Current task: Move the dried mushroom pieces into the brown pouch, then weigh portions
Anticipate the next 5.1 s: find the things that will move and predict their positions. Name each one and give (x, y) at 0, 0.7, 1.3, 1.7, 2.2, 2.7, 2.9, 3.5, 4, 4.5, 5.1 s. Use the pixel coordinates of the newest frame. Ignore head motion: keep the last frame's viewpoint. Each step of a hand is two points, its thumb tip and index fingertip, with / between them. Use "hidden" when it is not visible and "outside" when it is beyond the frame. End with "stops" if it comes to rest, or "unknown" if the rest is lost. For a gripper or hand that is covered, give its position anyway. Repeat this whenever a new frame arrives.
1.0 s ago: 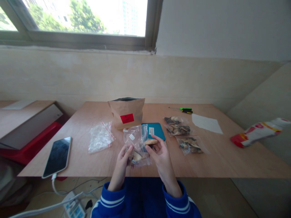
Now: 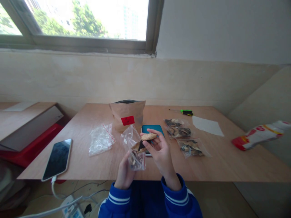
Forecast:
clear zip bag with white label: (133, 148) (123, 147) (124, 148) (124, 148) (123, 148) (124, 148) (125, 148) (123, 158) (127, 153) (129, 155) (127, 152)
tan and dark dried mushroom pieces: (146, 139) (130, 88) (126, 103) (130, 94) (128, 101) hidden hidden hidden hidden hidden hidden
left hand: (133, 149)/(137, 148) (121, 150)/(125, 145) (122, 150)/(125, 146) (122, 150)/(126, 147) (122, 150)/(125, 147) (122, 150)/(126, 147) (121, 150)/(125, 146) (114, 157)/(121, 148) (117, 153)/(123, 148) (117, 149)/(119, 147) (116, 146)/(122, 146)
right hand: (144, 142)/(147, 132) (127, 91)/(130, 85) (124, 105)/(121, 98) (127, 97)/(128, 90) (127, 104)/(124, 100) (125, 101)/(125, 105) (142, 96)/(125, 100) (147, 123)/(126, 133) (132, 145)/(123, 141) (122, 172)/(116, 155) (123, 156)/(122, 152)

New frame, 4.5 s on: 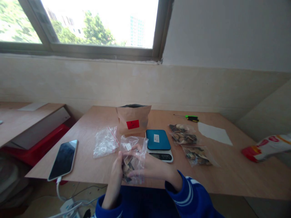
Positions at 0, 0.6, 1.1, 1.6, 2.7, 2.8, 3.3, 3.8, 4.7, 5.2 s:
clear zip bag with white label: (134, 160) (131, 157) (133, 159) hidden (124, 154) (124, 154) (124, 155) (125, 155) (128, 155) (133, 156)
long dried mushroom slices: hidden (135, 155) (130, 162) (142, 135) (133, 107) (133, 108) hidden hidden hidden hidden
pale dried mushroom piece: hidden hidden hidden hidden (119, 164) (119, 164) (120, 165) (120, 165) (125, 165) (131, 162)
left hand: (122, 152)/(124, 151) (121, 149)/(127, 150) (125, 150)/(131, 149) unknown
right hand: (127, 177)/(122, 159) (128, 160)/(127, 157) (126, 168)/(118, 167) (139, 136)/(136, 133) (137, 110)/(134, 107) (138, 110)/(134, 106) (137, 112)/(134, 112) (132, 102)/(131, 98) (135, 151)/(139, 147) (127, 168)/(128, 164)

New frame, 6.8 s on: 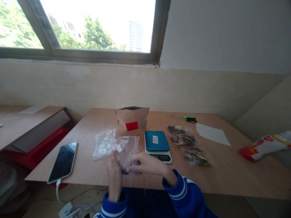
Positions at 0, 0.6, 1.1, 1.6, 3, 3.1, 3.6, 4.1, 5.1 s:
clear zip bag with white label: (127, 156) (116, 153) (113, 154) (118, 154) (106, 143) stops
clear zip bag with white label: (197, 157) (197, 157) (197, 157) (197, 157) (172, 163) (168, 166) (144, 151) (147, 156) (145, 158)
dark dried mushroom piece: (126, 171) (141, 108) hidden hidden hidden hidden hidden hidden hidden
left hand: (112, 151)/(122, 149) (102, 153)/(114, 150) (97, 154)/(108, 149) (104, 150)/(109, 148) (158, 165)/(157, 155) (158, 165)/(156, 163) (149, 158)/(142, 150) (147, 161)/(147, 161) (152, 161)/(151, 170)
right hand: (125, 172)/(129, 174) (144, 110)/(143, 111) (137, 123)/(135, 121) (125, 169)/(130, 149) (179, 154)/(175, 151) (173, 153)/(170, 148) (151, 160)/(147, 153) (156, 157)/(150, 155) (156, 158)/(156, 161)

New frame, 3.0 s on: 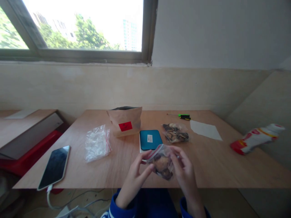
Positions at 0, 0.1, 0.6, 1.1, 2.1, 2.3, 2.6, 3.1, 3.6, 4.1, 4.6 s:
clear zip bag with white label: (161, 162) (157, 165) (131, 151) (134, 156) (133, 157) (135, 154) (137, 154) (133, 155) (132, 157) (157, 155) (151, 156)
left hand: (151, 164)/(150, 154) (150, 164)/(149, 162) (142, 158)/(135, 150) (139, 161)/(139, 160) (144, 161)/(144, 170) (142, 158)/(144, 167) (141, 158)/(144, 161) (140, 159)/(142, 165) (142, 161)/(144, 166) (141, 163)/(140, 172) (138, 155)/(145, 151)
right hand: (171, 152)/(168, 148) (165, 151)/(163, 146) (143, 160)/(139, 153) (148, 156)/(143, 155) (148, 158)/(148, 160) (146, 159)/(147, 160) (144, 160)/(145, 155) (144, 159)/(143, 155) (145, 160)/(147, 162) (173, 150)/(175, 154) (164, 150)/(166, 150)

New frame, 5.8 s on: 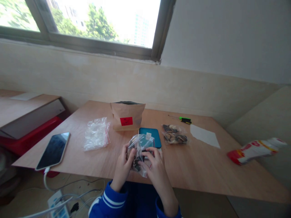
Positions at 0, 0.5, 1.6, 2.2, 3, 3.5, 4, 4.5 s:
clear zip bag with white label: (140, 154) (139, 152) (123, 145) (122, 145) (127, 145) (122, 144) stops
small dried mushroom pieces: hidden (144, 154) (131, 103) (129, 106) hidden hidden hidden hidden
dark curled dried mushroom pieces: hidden hidden hidden hidden (122, 145) (128, 138) (136, 98) hidden
left hand: (134, 149)/(134, 146) (131, 148)/(131, 145) (116, 143)/(117, 145) (114, 143)/(116, 144) (116, 143)/(120, 139) (112, 142)/(121, 145) (111, 142)/(120, 142) (110, 142)/(119, 144)
right hand: (141, 160)/(140, 155) (142, 157)/(144, 147) (129, 104)/(125, 101) (127, 108)/(127, 115) (120, 150)/(117, 141) (124, 144)/(126, 137) (133, 103)/(140, 95) (131, 106)/(128, 106)

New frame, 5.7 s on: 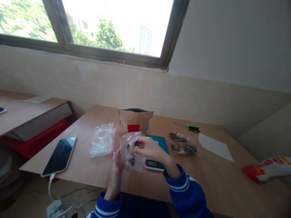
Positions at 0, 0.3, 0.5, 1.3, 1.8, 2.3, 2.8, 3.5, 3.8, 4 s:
clear zip bag with white label: (132, 152) (132, 153) (128, 152) (127, 152) (126, 151) (130, 152) (134, 157) (130, 157) stops
brown dried mushroom slices: (133, 146) (134, 147) (140, 117) (141, 108) hidden hidden hidden hidden hidden hidden
small dark dried mushroom bits: (130, 162) (129, 162) (125, 161) (125, 161) (123, 160) (129, 156) (130, 160) (126, 160) (129, 160) (128, 161)
left hand: (116, 151)/(125, 145) (120, 150)/(127, 146) (118, 151)/(123, 148) (116, 151)/(122, 148) (116, 151)/(121, 147) (120, 153)/(121, 146) (124, 153)/(125, 151) stops
right hand: (130, 151)/(128, 147) (134, 151)/(132, 145) (140, 121)/(140, 116) (142, 107)/(139, 103) (141, 114)/(136, 114) (125, 158)/(121, 158) (125, 170)/(127, 162) (123, 171)/(119, 165) (123, 170)/(124, 165) (123, 170)/(126, 166)

